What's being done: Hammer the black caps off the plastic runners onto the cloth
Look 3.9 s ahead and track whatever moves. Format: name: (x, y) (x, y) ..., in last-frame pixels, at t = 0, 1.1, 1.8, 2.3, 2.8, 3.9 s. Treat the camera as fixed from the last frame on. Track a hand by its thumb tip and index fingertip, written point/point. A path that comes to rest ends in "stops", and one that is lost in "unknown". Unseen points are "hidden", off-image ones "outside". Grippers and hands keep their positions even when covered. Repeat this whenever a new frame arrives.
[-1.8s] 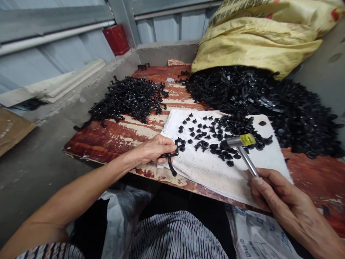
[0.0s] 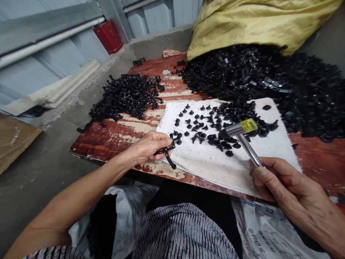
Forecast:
left hand: (178, 142)/(169, 150) (175, 141)/(170, 150) (179, 142)/(169, 151) (179, 142)/(169, 152) (173, 144)/(170, 152) (171, 145)/(167, 154)
right hand: (257, 170)/(254, 173) (255, 171)/(254, 174) (257, 171)/(260, 177) (257, 171)/(257, 175) (257, 172)/(252, 165) unknown

